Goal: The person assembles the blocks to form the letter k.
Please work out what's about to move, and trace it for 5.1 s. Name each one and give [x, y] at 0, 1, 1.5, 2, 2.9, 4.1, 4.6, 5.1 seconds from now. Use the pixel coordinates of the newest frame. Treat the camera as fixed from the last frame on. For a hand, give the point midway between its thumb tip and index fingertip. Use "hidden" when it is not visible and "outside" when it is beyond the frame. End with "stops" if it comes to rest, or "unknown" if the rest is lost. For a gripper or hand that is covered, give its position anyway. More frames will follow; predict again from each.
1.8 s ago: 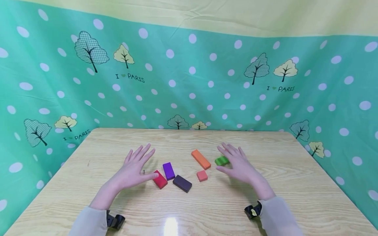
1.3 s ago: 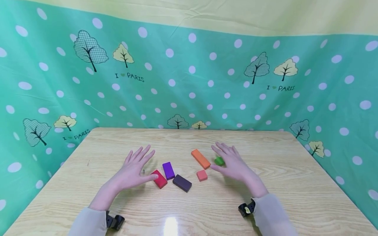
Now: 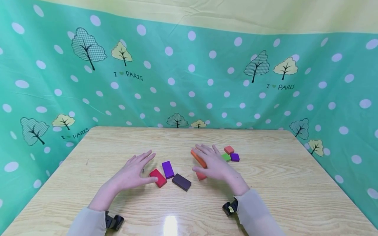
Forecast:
left hand: [153, 168] [156, 172] [156, 175] [157, 176] [155, 180] [155, 181] [153, 183] [152, 183]

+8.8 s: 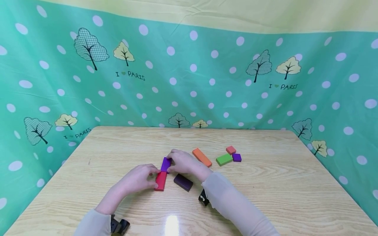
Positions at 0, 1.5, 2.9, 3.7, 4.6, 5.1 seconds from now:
right hand: [164, 165] [163, 166] [191, 156] [198, 157] unknown

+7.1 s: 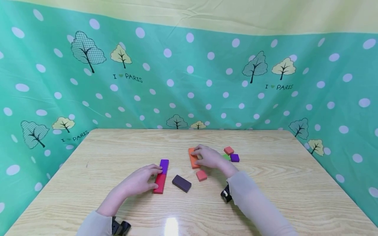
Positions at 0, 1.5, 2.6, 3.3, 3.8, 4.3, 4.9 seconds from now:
long orange block: [194, 158] [185, 157] [180, 155] [176, 155] stops
right hand: [190, 159] [181, 158] [175, 157] [172, 157] stops

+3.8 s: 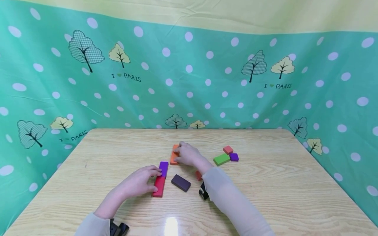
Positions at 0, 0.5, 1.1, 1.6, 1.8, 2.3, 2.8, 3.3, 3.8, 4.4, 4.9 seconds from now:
long orange block: [175, 155] [175, 155] [173, 154] [172, 153] [171, 153] [170, 153] [169, 153] [167, 152] stops
right hand: [170, 156] [170, 156] [168, 155] [167, 155] [166, 155] [165, 155] [164, 154] stops

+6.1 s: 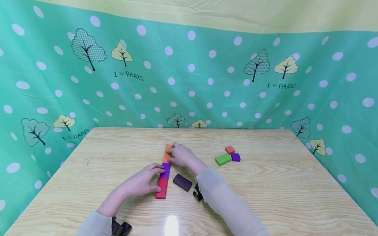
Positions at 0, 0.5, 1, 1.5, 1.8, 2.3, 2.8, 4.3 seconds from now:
left hand: [160, 181] [162, 177] [162, 174] stops
right hand: [164, 156] [164, 157] [166, 157] [169, 156] [177, 155] [192, 152] [209, 149] [228, 149]

